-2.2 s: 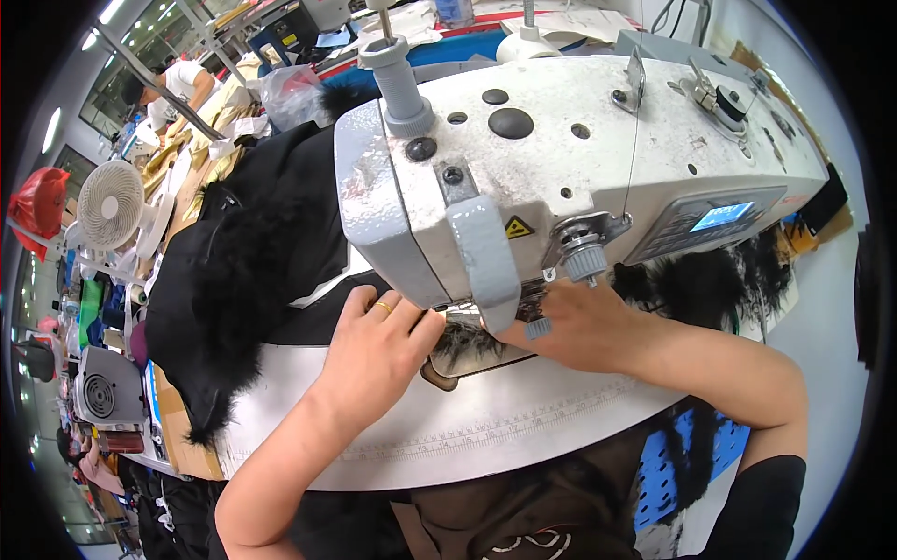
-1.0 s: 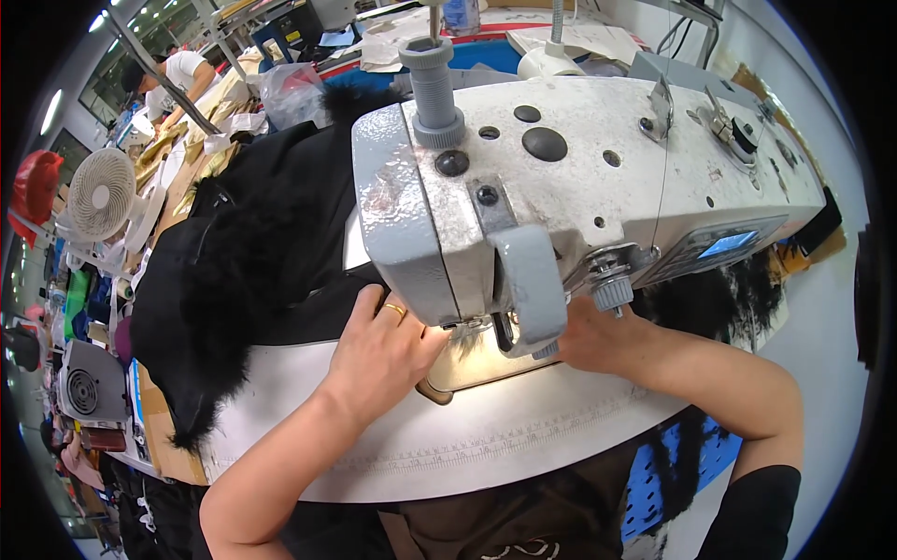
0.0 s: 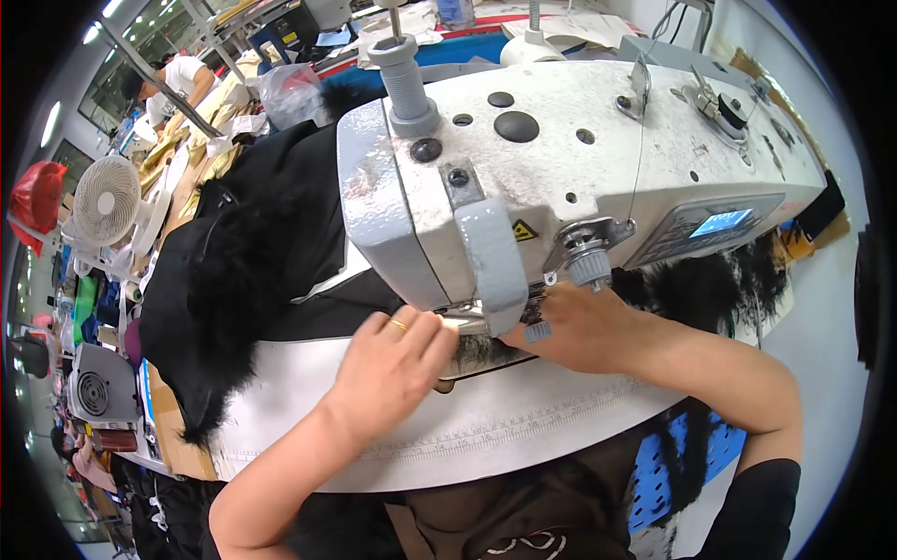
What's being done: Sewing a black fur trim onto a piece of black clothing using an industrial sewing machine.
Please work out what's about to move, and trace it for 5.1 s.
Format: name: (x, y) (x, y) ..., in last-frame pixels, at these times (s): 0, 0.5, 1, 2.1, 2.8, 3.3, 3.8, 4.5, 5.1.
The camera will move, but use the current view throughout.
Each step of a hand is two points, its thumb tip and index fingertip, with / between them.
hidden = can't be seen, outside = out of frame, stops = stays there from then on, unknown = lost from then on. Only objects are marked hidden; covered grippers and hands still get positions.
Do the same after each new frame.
black fur-trimmed garment: (259, 256) (262, 254) (260, 254) (258, 252) (236, 268) (216, 318) (228, 335) (220, 312) (212, 341)
black fur trim strip: (695, 288) (695, 288) (695, 288) (695, 288) (695, 288) (695, 288) (695, 288) (712, 276) (478, 480)
left hand: (435, 356)/(440, 342) (434, 359)/(432, 340) (428, 335)/(432, 331) (426, 334)/(422, 331) (348, 375)/(350, 352) (399, 502)/(401, 484) (319, 531)/(307, 504) (306, 507)/(306, 477) (438, 502)/(428, 495)
right hand: (527, 334)/(514, 325) (542, 323)/(557, 322) (536, 300)/(542, 295) (544, 297)/(543, 297) (534, 309)/(541, 303) (457, 471)/(448, 455) (458, 538)/(441, 530) (699, 318)/(706, 311) (473, 520)/(470, 512)

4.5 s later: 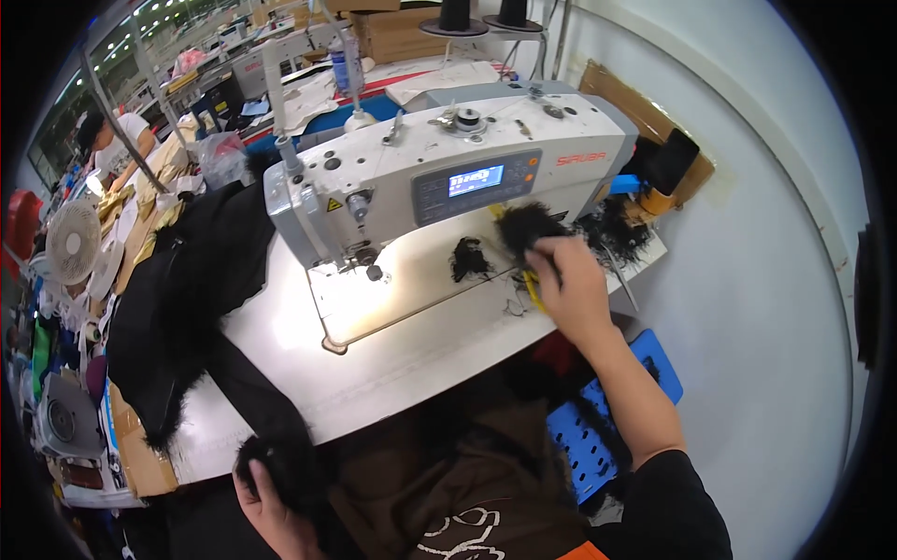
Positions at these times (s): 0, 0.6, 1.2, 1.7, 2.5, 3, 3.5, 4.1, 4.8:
black fur-trimmed garment: (189, 301) (184, 319) (194, 313) (193, 316) (181, 326) (170, 333) (183, 313) stops
black fur trim strip: (531, 231) (382, 416) (386, 418) (399, 409) (343, 395) (303, 415) (339, 359) (336, 359) (317, 384)
left hand: (252, 463)/(251, 441) (356, 445)/(348, 442) (340, 448)/(331, 446) (371, 461)/(368, 447) (311, 451)/(312, 423) (259, 437)/(273, 409) (299, 412)/(301, 405) (311, 388)/(313, 389) (269, 375)/(278, 361)
right hand: (534, 266)/(536, 257) (388, 457)/(382, 447) (396, 450)/(391, 435) (417, 390)/(398, 417) (348, 435)/(339, 428) (304, 440)/(305, 448) (334, 381)/(323, 381) (341, 401)/(340, 407) (359, 416)/(348, 413)

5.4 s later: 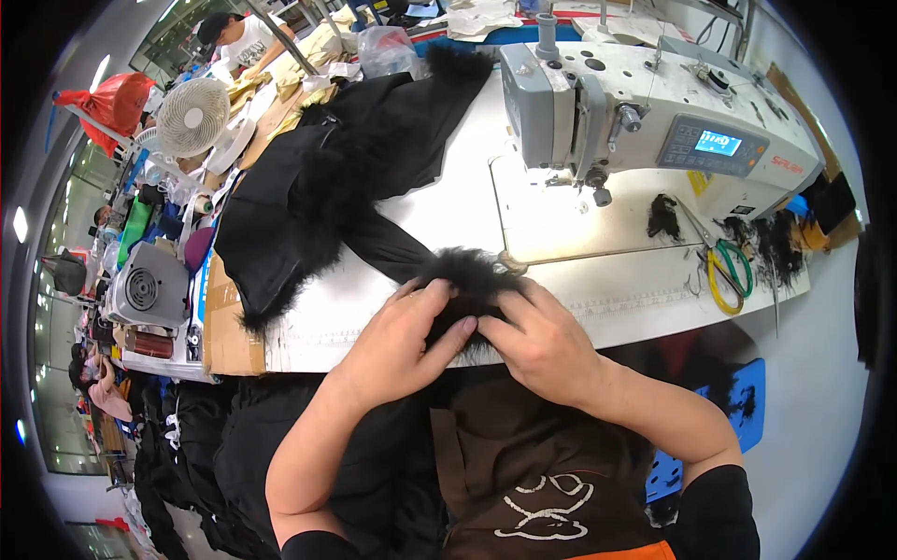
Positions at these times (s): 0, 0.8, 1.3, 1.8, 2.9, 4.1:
black fur-trimmed garment: (334, 182) (339, 179) (342, 180) (340, 182) (347, 186) (367, 159)
black fur trim strip: (469, 283) (451, 276) (469, 283) (470, 285) (468, 313) (532, 271)
left hand: (462, 323)/(457, 302) (432, 262)/(430, 262) (456, 293)/(458, 293) (460, 307)/(459, 312) (448, 340)/(449, 327) (492, 284)/(519, 262)
right hand: (505, 337)/(488, 323) (495, 365)/(475, 350) (491, 346)/(466, 323) (488, 327)/(486, 312) (491, 339)/(476, 316) (564, 266)/(561, 253)

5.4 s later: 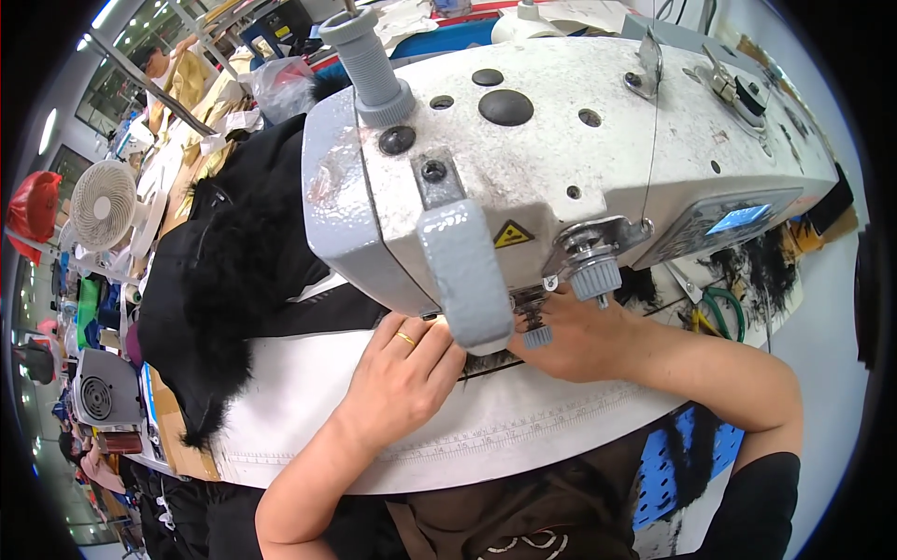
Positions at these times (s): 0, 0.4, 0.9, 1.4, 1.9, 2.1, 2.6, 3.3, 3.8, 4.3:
black fur trim strip: (488, 361) (487, 365) (482, 346) (477, 327) (485, 328) (485, 327) (486, 328) (478, 357) (473, 361) (466, 342)
left hand: (446, 371)/(468, 331) (446, 369)/(464, 332) (437, 353)/(446, 331) (440, 334)/(440, 330) (440, 338)/(436, 334) (443, 339)/(440, 334) (441, 337)/(445, 324) (432, 357)/(438, 339) (428, 355)/(429, 337) (427, 348)/(431, 321)
right hand: (530, 348)/(527, 337) (531, 351)/(532, 342) (523, 329)/(532, 326) (525, 314)/(525, 313) (537, 337)/(518, 297) (534, 320)/(516, 296) (538, 312)/(537, 312) (493, 342)/(485, 330) (508, 354)/(488, 335) (524, 345)/(517, 328)

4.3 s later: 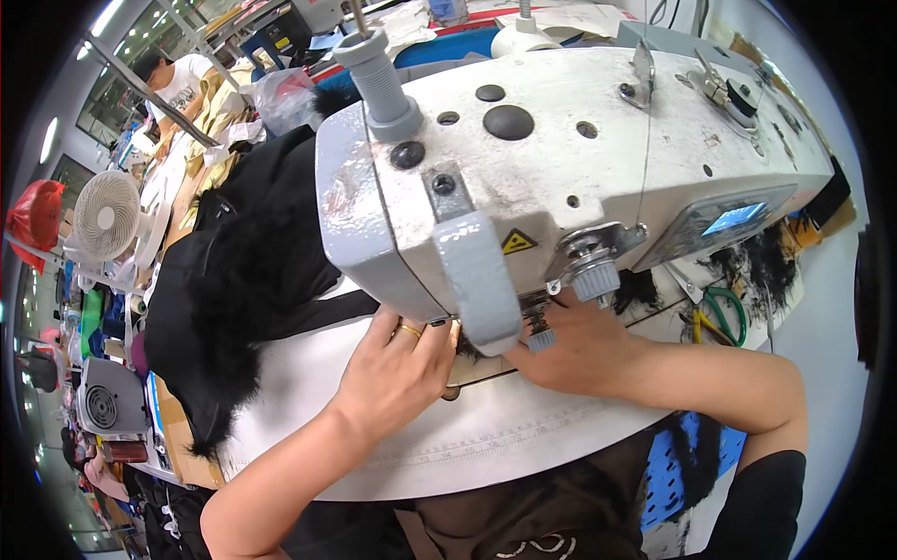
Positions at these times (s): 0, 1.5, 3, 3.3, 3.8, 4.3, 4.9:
black fur trim strip: (469, 349) hidden (472, 362) (478, 367) (473, 352) (477, 366) (469, 364)
left hand: (431, 356)/(435, 329) (438, 344)/(442, 336) (434, 357)/(432, 351) (422, 355)/(415, 347) (425, 342)/(426, 318) (439, 360)/(442, 345) (434, 358)/(447, 336)
right hand: (527, 350)/(520, 334) (541, 328)/(546, 324) (511, 348)/(494, 343) (499, 352)/(486, 344) (521, 339)/(504, 327) (524, 351)/(508, 343) (519, 359)/(504, 344)

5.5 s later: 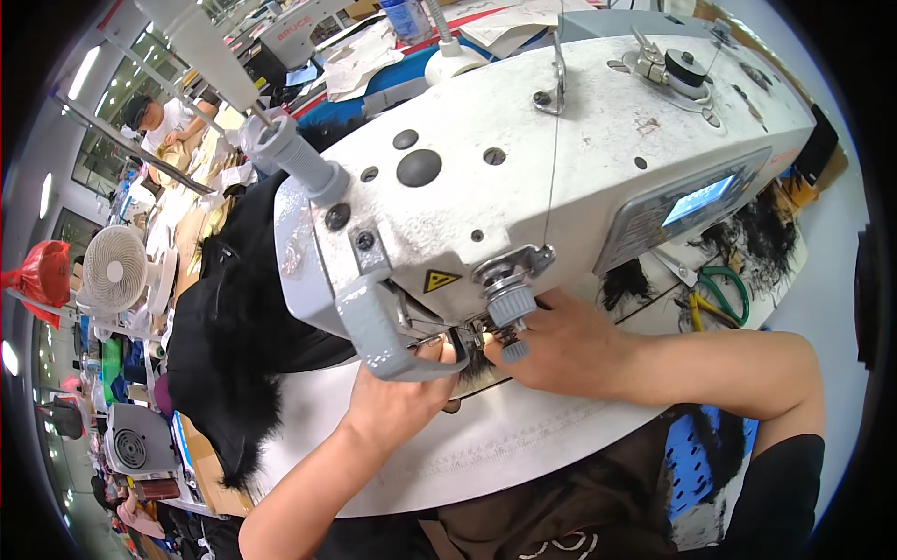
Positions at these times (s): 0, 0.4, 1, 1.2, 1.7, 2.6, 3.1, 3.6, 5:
black fur trim strip: (475, 364) (485, 361) (484, 364) (484, 365) (484, 367) (474, 375) (482, 372) (484, 348) (483, 370)
left hand: (435, 369)/(440, 356) (441, 355)/(448, 343) (447, 354)/(450, 345) (451, 354)/(454, 345) (449, 374)/(459, 344) (436, 370)/(447, 341) (441, 367)/(444, 343) (439, 358)/(438, 348) (445, 377)/(452, 357)
right hand: (519, 352)/(493, 340) (527, 335)/(527, 325) (528, 331)/(531, 326) (528, 330)/(530, 324) (511, 358)/(471, 334) (510, 350)/(505, 338) (512, 332)/(526, 315) (537, 329)/(539, 323) (515, 362)/(480, 335)

